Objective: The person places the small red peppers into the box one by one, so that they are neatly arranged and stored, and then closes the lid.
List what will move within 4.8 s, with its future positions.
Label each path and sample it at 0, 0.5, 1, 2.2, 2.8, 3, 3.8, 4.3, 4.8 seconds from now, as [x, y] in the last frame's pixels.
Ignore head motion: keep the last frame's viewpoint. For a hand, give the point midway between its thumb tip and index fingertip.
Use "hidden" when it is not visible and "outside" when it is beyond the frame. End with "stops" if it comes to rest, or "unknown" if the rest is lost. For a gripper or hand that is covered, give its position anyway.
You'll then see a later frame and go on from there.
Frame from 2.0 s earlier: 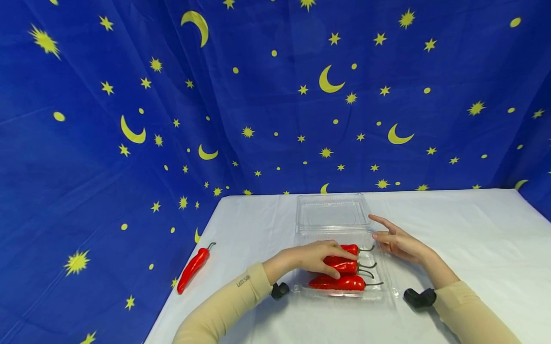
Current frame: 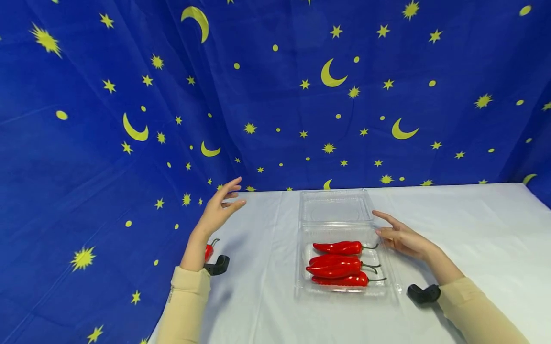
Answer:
red chili pepper: [204, 256] [204, 256] [204, 256] [204, 255] [224, 211] [241, 199] [331, 226] [336, 243] [337, 249]
left hand: [240, 190] [218, 214] [207, 234] [209, 239] [231, 197] [249, 188] [343, 227] [349, 244] [351, 251]

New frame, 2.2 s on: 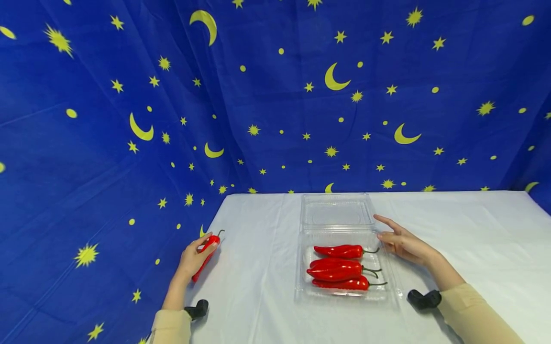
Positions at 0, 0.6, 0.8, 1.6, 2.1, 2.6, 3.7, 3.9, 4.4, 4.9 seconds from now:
red chili pepper: [206, 254] [227, 211] [244, 200] [333, 228] [337, 246] [338, 252] [334, 252] stops
left hand: [211, 239] [234, 198] [252, 189] [344, 230] [350, 247] [352, 254] [347, 245] [336, 226] [298, 207] [300, 229]
right hand: [375, 227] [376, 226] [375, 226] [376, 227] [376, 227] [377, 227] [376, 226] [381, 222] [394, 219] [381, 229]

